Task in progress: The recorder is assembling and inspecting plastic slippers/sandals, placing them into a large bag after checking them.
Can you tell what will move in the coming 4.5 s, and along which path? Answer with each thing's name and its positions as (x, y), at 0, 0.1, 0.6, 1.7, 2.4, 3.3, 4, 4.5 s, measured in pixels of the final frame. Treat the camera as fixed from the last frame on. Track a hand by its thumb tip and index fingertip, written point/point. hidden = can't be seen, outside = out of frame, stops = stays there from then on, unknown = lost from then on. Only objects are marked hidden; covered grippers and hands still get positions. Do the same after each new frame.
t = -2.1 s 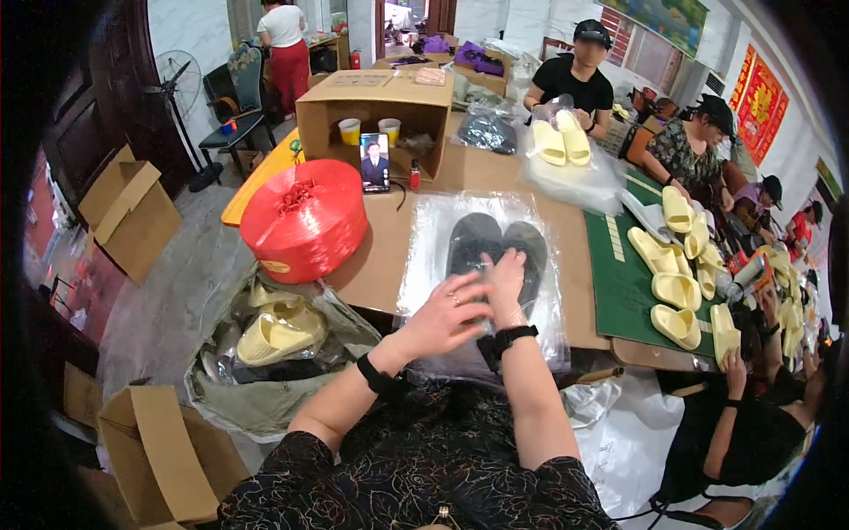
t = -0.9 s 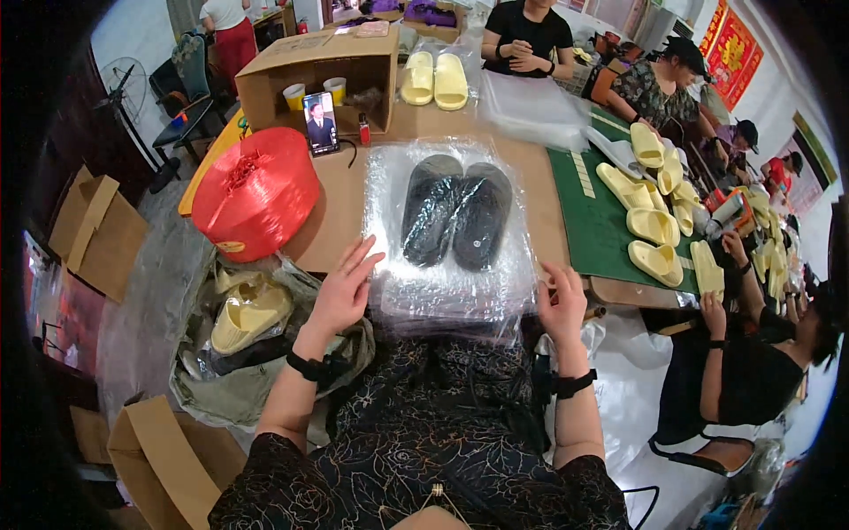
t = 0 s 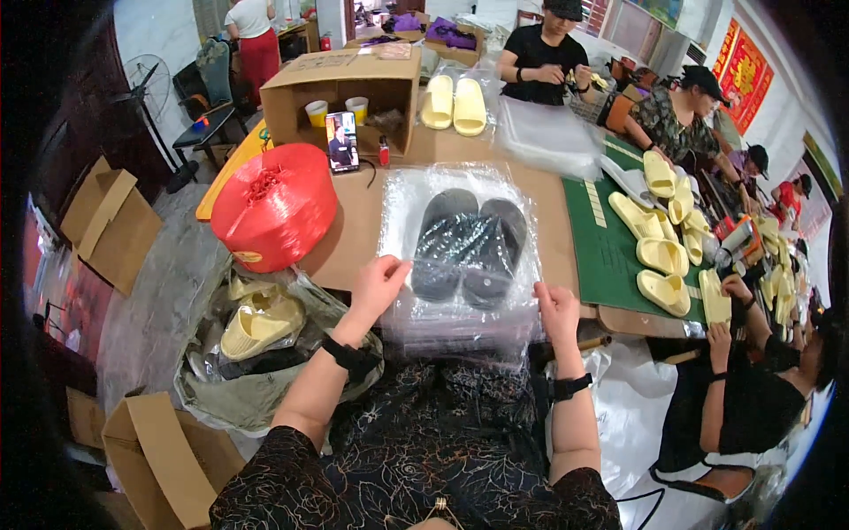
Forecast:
pair of black slippers: (470, 246) (471, 248) (472, 244) (472, 245) (478, 246) (492, 232) (215, 317) (215, 306)
clear plastic bag: (470, 244) (470, 244) (470, 240) (472, 242) (477, 243) (492, 235) (218, 323) (220, 306)
left hand: (410, 265)/(402, 275) (415, 265)/(403, 271) (462, 300)/(469, 271) (437, 277)/(422, 248) (439, 265)/(419, 241) (448, 304)/(457, 278) (211, 371)/(210, 351) (220, 324)/(226, 314)

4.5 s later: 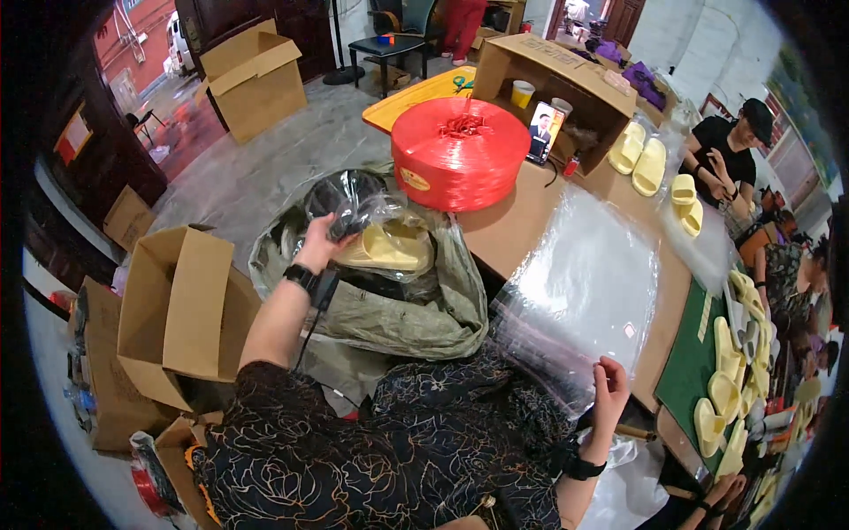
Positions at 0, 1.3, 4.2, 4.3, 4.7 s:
pair of black slippers: (345, 203) (351, 227) stops
clear plastic bag: (350, 205) (356, 227) stops
left hand: (337, 220)/(347, 215) (524, 310)/(529, 289) unknown
right hand: (598, 368)/(602, 361) outside/(699, 529) outside outside outside

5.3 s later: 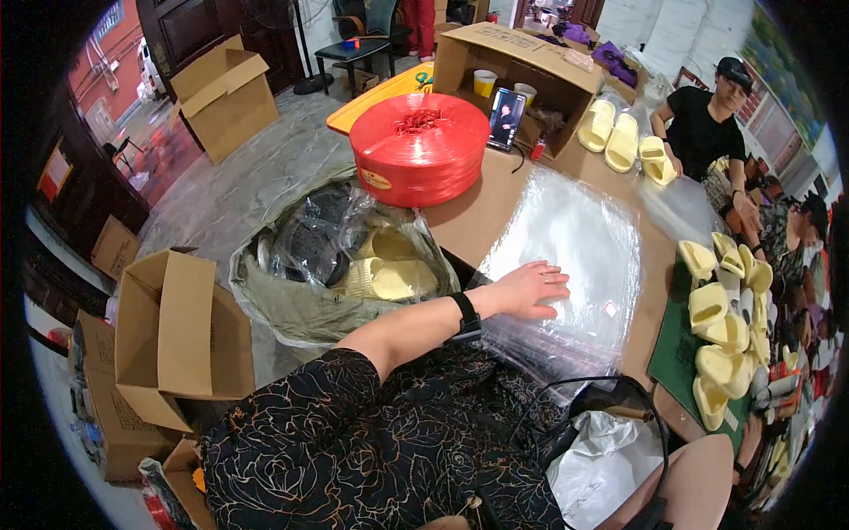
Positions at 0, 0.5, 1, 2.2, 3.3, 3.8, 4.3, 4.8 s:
pair of yellow slippers: hidden (698, 271) (698, 271) (671, 275) (645, 272) (597, 283) (643, 313) (659, 377)
right hand: outside outside (685, 305)/(696, 314) (676, 272)/(690, 255) (643, 270)/(650, 267) (594, 281)/(604, 285) (644, 317)/(642, 319) (656, 387)/(656, 382)

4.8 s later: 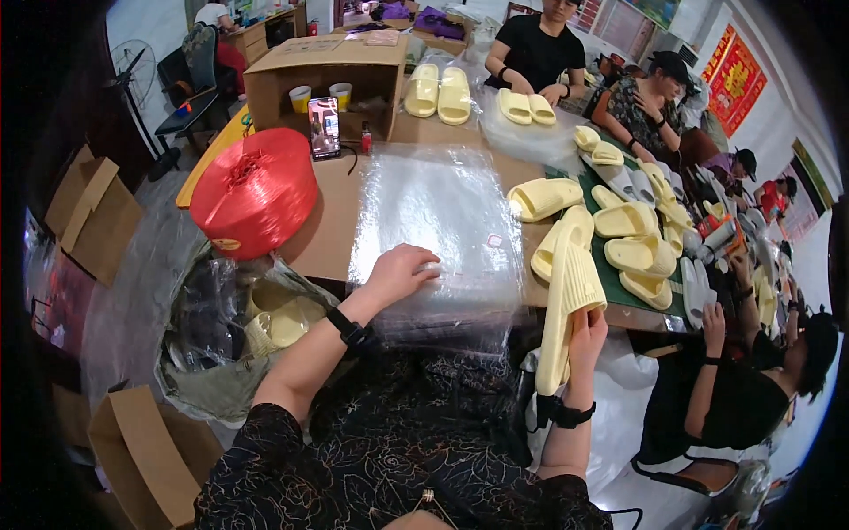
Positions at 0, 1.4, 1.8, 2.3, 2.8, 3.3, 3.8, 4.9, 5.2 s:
pair of yellow slippers: (570, 298) (541, 310) (470, 342) (470, 334) (483, 314) (470, 303) (469, 273) (433, 226) (434, 227)
left hand: (435, 276)/(434, 260) (427, 267)/(432, 265) (440, 252)/(449, 249) (446, 265)/(455, 259) (463, 290)/(472, 278) (436, 269)/(444, 251) (478, 316)/(490, 301) (387, 285)/(374, 294) (367, 283)/(374, 280)
right hand: (579, 304)/(578, 299) (550, 319)/(555, 309) (497, 345)/(499, 335) (496, 348)/(501, 336) (486, 319)/(496, 314) (476, 304)/(489, 306) (472, 289)/(474, 284) (514, 281)/(509, 289) (510, 283)/(507, 284)

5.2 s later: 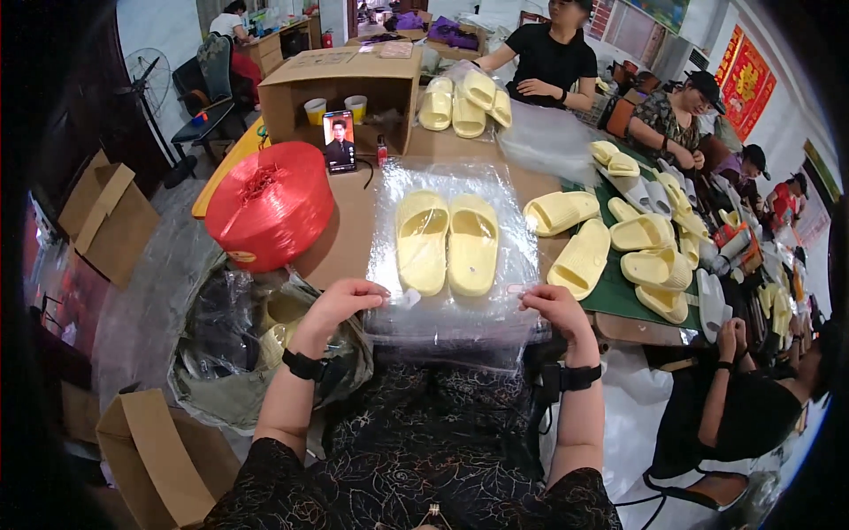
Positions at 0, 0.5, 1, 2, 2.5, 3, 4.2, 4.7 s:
pair of black slippers: (220, 325) (220, 325) (220, 325) hidden hidden hidden (193, 337) (250, 376)
clear plastic bag: (223, 321) (223, 321) (223, 321) hidden hidden hidden (190, 336) (246, 375)
pair of yellow slippers: (447, 242) (456, 252) (450, 265) (245, 349) (248, 326) (241, 340) (241, 340) hidden
clear plastic bag: (451, 254) (455, 247) (448, 260) (247, 350) (250, 327) (244, 341) (244, 341) hidden
large green woven sack: (263, 344) (263, 344) (263, 344) (263, 344) (263, 344) (250, 357) (257, 365) (258, 369)
left hand: (380, 298)/(387, 295) (391, 304)/(395, 295) (390, 279)/(399, 278) (250, 401)/(260, 384) (281, 342)/(307, 345) (256, 441)/(251, 422) (241, 349)/(239, 332) (310, 412)/(312, 361)
right hand: (523, 299)/(520, 300) (540, 280)/(534, 280) (495, 310)/(504, 285) (418, 366)/(408, 324) (361, 392)/(342, 371) (352, 405)/(343, 396) (358, 409)/(344, 402) (362, 411)/(342, 407)

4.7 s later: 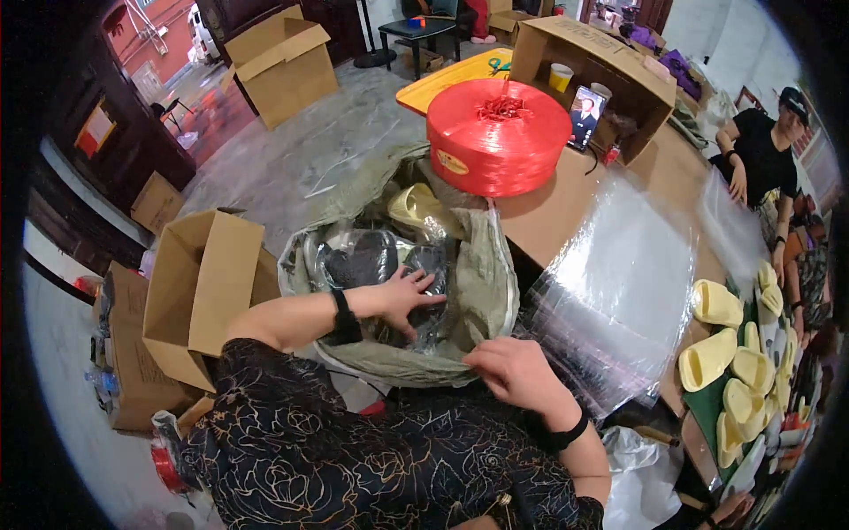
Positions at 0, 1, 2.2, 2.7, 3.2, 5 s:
pair of black slippers: (378, 272) (437, 265) stops
clear plastic bag: (378, 269) (436, 262) stops
pair of yellow slippers: (712, 331) (712, 331) (710, 329) (714, 309) (640, 285) (639, 383)
clear plastic bag: (617, 285) (617, 285) (617, 285) (617, 285) (617, 285) (642, 285)
large green woven sack: (398, 272) (416, 270) (417, 263) stops
left hand: (410, 335)/(443, 293) (479, 249)/(482, 230) (597, 330)/(617, 307) (594, 323)/(612, 298) (593, 325)/(613, 303) (632, 339)/(652, 328)
right hand: (487, 372)/(475, 358) (497, 374)/(491, 348) (717, 320)/(722, 315) (738, 311)/(732, 304) (646, 298)/(662, 285) (632, 387)/(639, 397)

